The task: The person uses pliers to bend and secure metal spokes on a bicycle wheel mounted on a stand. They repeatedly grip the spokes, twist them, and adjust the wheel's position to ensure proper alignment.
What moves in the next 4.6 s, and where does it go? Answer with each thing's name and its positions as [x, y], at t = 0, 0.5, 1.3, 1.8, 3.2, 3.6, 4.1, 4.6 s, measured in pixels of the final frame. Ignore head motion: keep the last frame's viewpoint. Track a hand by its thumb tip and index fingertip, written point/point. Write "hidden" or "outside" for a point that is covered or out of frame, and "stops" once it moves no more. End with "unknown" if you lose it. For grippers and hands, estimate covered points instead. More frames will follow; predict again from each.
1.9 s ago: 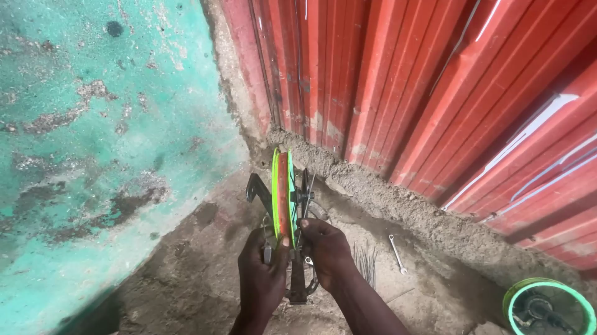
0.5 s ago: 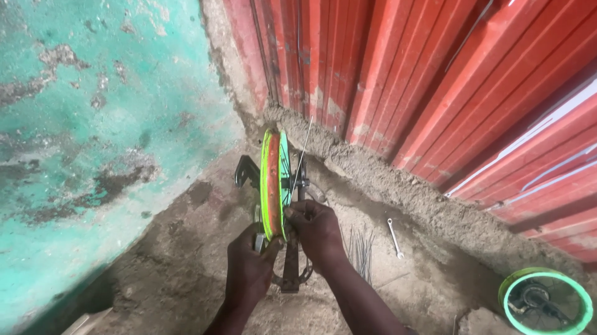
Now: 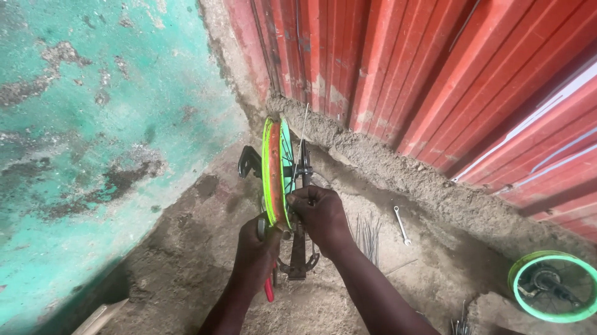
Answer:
small neon green spoked wheel with rusty rim bed: [277, 173] [281, 172] [282, 175] [284, 175] [283, 176] [292, 172] stops
red-handled pliers: [266, 265] [266, 259] [263, 256] [265, 256] [262, 263] [260, 278] [265, 317] [275, 314]
thin metal spoke: [300, 147] [305, 145] [302, 142] [306, 140] [333, 127] [312, 160] [298, 194] [284, 247]
left hand: [281, 229]/[286, 235] [278, 216]/[282, 220] [288, 215]/[282, 220] [285, 214]/[282, 222] [273, 210]/[277, 211] [288, 228]/[291, 228] [286, 255]/[287, 262] [280, 260]/[284, 261]
right hand: [290, 201]/[288, 203] [296, 199]/[293, 201] [388, 158]/[380, 152] [298, 184]/[297, 194] [322, 173]/[318, 172] [305, 204]/[300, 206] [296, 245]/[291, 241] [307, 248]/[292, 240]

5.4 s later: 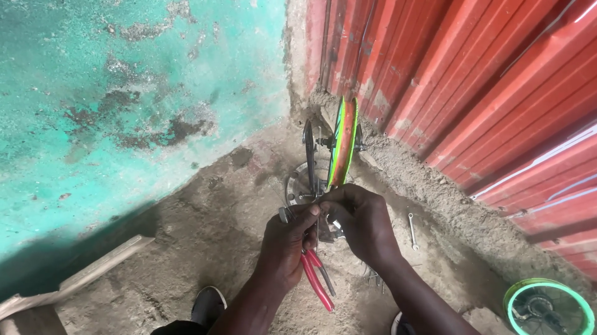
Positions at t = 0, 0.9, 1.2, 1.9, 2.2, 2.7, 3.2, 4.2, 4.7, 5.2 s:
red-handled pliers: [307, 259] [299, 247] [301, 245] [283, 223] [294, 227] [346, 235] [334, 210] stops
thin metal spoke: [317, 197] [294, 178] [292, 174] [263, 156] [228, 148] [215, 133] [329, 155] [341, 172] stops
left hand: [316, 211]/[320, 212] [298, 203]/[301, 207] [297, 199]/[303, 205] [271, 183]/[275, 184] [238, 174]/[245, 173] [223, 161]/[228, 160] [302, 202]/[299, 200] [307, 208]/[304, 207] stops
right hand: [323, 210]/[322, 209] [316, 220]/[317, 216] [312, 217]/[317, 204] [289, 260]/[288, 221] [316, 252]/[312, 248] [357, 251]/[344, 244] [337, 228]/[329, 233] [324, 232]/[321, 233] [327, 232]/[321, 227] [329, 231]/[322, 216]

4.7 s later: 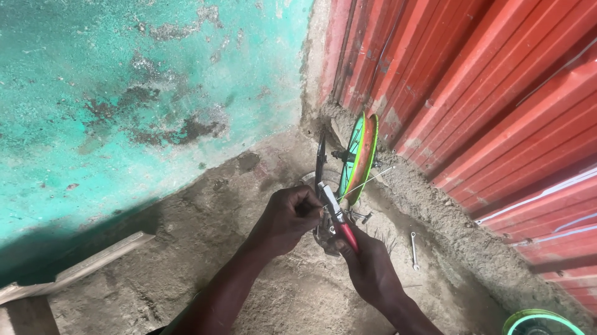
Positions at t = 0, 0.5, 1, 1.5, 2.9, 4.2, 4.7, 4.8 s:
red-handled pliers: [341, 221] [343, 221] [345, 220] [344, 220] [346, 225] [352, 228] [351, 223] [356, 227]
thin metal spoke: [358, 187] [359, 186] [358, 187] [358, 187] [358, 191] [364, 195] [334, 210] [333, 206]
left hand: [321, 219]/[316, 218] [321, 218]/[318, 219] [320, 219]/[318, 218] [320, 220]/[318, 218] [319, 223]/[316, 223] [327, 224]/[325, 229] [332, 222]/[329, 226] [329, 219]/[330, 220]
right hand: [339, 244]/[332, 238] [341, 242]/[334, 227] [341, 241]/[335, 237] [341, 242]/[336, 238] [341, 239]/[342, 242] [342, 236]/[340, 246] [341, 231]/[342, 243] [341, 238]/[341, 249]

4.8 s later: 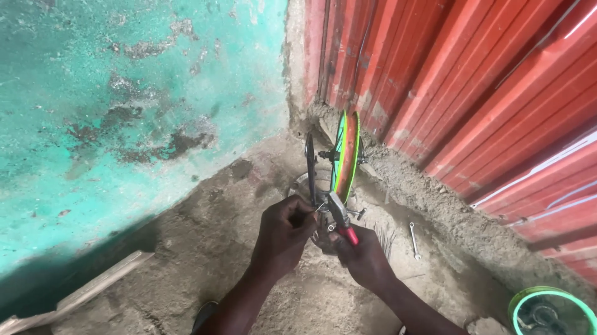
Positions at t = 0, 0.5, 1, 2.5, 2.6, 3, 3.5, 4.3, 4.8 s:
red-handled pliers: [346, 226] [344, 234] [342, 232] [338, 263] [337, 264] [335, 256] [342, 239] stops
left hand: [317, 221]/[317, 223] [309, 217]/[307, 222] [308, 217]/[305, 222] [307, 224]/[300, 226] [306, 223]/[300, 225] [306, 218]/[303, 218] [310, 218]/[310, 217] [316, 222]/[309, 225] [318, 219]/[309, 224]
right hand: [332, 238]/[334, 250] [341, 248]/[344, 258] [343, 244]/[342, 241] [339, 310]/[343, 313] [343, 308]/[342, 307] [330, 278]/[309, 279] [342, 246]/[346, 218] [345, 241]/[347, 210] [343, 242]/[341, 225]

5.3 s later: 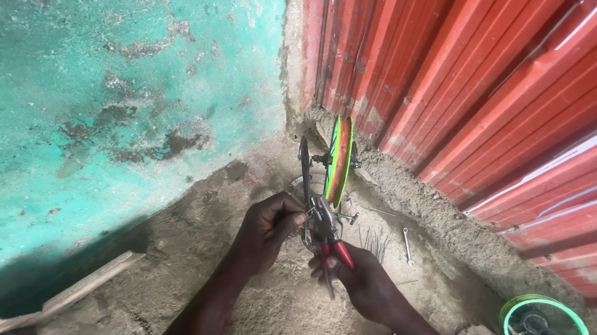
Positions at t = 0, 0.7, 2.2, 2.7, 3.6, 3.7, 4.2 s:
red-handled pliers: [331, 243] [329, 255] [330, 266] [339, 252] [338, 241] stops
right hand: [326, 263]/[314, 269] [331, 269]/[306, 278] [330, 277]/[334, 307] [334, 266]/[324, 276] [340, 244]/[347, 210] [340, 243]/[348, 209] [338, 242]/[340, 215]

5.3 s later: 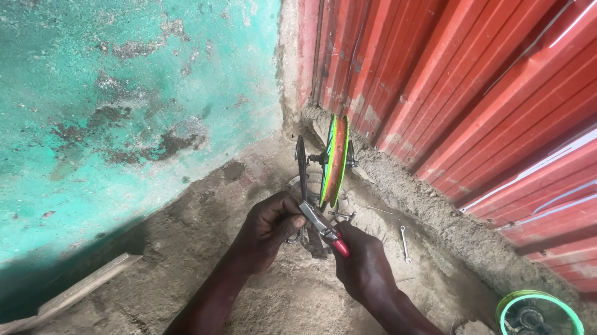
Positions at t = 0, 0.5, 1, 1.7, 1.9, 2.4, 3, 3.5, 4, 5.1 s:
red-handled pliers: [335, 240] [375, 211] [358, 207] [335, 216] [332, 216] [335, 221] [330, 227] [333, 230] stops
thin metal spoke: [304, 214] [306, 199] [331, 194] [317, 190] [305, 186] [302, 194] [299, 195] [305, 203] [305, 202] [310, 206]
left hand: [303, 224]/[295, 227] [304, 203]/[312, 200] [329, 200]/[337, 198] [315, 202]/[316, 201] [304, 198]/[308, 196] [295, 204]/[299, 202] [296, 206]/[298, 209] [301, 209]/[306, 212] [300, 210]/[304, 212] [306, 216]/[306, 217]
right hand: [336, 245]/[334, 250] [344, 220]/[346, 224] [328, 224]/[329, 218] [331, 238]/[321, 236] [331, 236]/[321, 240] [334, 234]/[334, 201] [327, 238]/[326, 205] [329, 240]/[332, 206] [328, 242]/[331, 210] [333, 240]/[333, 206]

